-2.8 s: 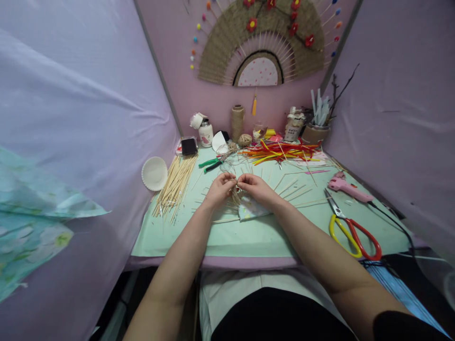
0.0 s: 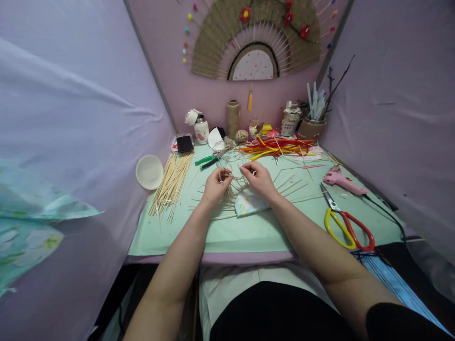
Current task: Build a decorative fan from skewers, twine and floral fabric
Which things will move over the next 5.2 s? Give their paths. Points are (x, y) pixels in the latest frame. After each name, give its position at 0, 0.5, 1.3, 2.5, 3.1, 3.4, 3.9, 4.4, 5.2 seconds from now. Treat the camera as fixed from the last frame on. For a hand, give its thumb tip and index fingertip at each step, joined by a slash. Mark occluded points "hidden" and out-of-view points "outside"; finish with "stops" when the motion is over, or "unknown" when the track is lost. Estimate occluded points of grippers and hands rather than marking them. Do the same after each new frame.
left hand: (232, 178)/(230, 173) (234, 184)/(235, 178) (232, 174)/(226, 172) (227, 168)/(227, 176) (232, 171)/(233, 177) (235, 173)/(235, 180) (229, 169)/(231, 176) (230, 169)/(229, 178) (233, 173)/(226, 171)
right hand: (241, 168)/(241, 172) (239, 180)/(238, 181) (233, 178)/(234, 179) (242, 166)/(241, 174) (236, 174)/(237, 174) (239, 174)/(238, 172) (244, 167)/(245, 169) (233, 180)/(232, 181) (236, 175)/(236, 175)

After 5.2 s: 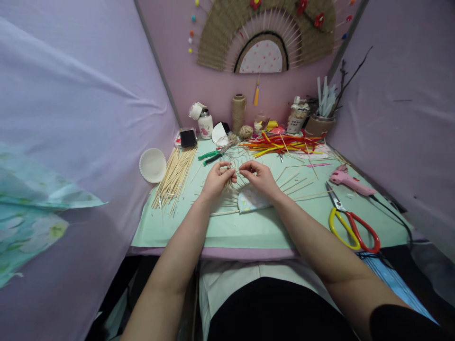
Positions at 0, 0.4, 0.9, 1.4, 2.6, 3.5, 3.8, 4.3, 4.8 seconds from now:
left hand: (238, 168)/(230, 166) (237, 170)/(233, 169) (237, 170)/(233, 170) (240, 173)/(233, 172) (236, 167)/(229, 168) (238, 175)/(238, 175) (238, 171)/(235, 172) (232, 163)/(228, 169) (236, 167)/(233, 169)
right hand: (240, 171)/(240, 170) (239, 173)/(236, 179) (239, 174)/(241, 177) (239, 176)/(243, 177) (239, 171)/(242, 177) (240, 171)/(244, 172) (238, 173)/(243, 171) (239, 179)/(240, 177) (239, 165)/(241, 182)

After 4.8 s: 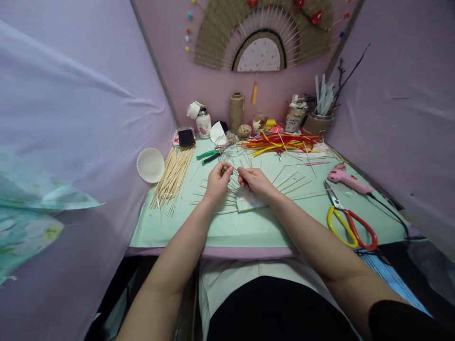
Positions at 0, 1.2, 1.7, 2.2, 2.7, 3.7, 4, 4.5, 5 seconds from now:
right hand: (237, 164)/(239, 181) (240, 166)/(243, 173) (240, 163)/(241, 164) (241, 165)/(240, 164) (247, 160)/(246, 158) (235, 174)/(237, 178) stops

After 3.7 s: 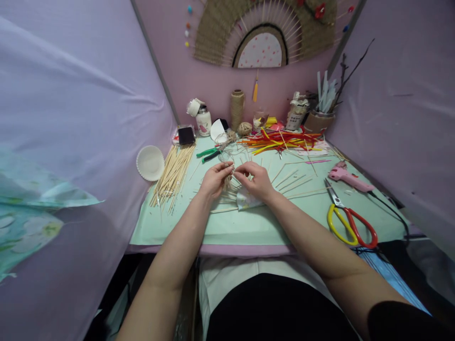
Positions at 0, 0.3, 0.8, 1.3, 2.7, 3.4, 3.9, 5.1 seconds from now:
right hand: (234, 172)/(237, 176) (235, 169)/(238, 173) (237, 169)/(239, 173) (237, 170)/(239, 173) (240, 170)/(242, 171) (238, 167)/(241, 170) (244, 164)/(246, 162) (245, 162)/(246, 159)

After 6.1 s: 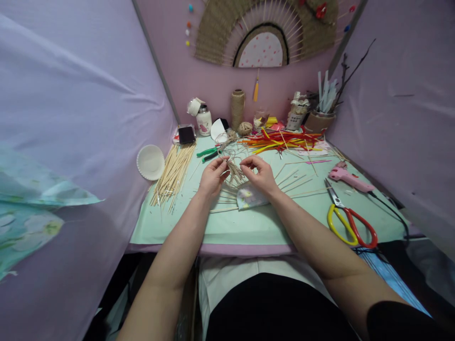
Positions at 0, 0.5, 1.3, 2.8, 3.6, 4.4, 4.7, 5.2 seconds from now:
left hand: (230, 160)/(228, 158) (225, 159)/(222, 156) (229, 161)/(227, 158) (236, 166)/(234, 170) (237, 166)/(236, 169) (232, 162)/(230, 168) stops

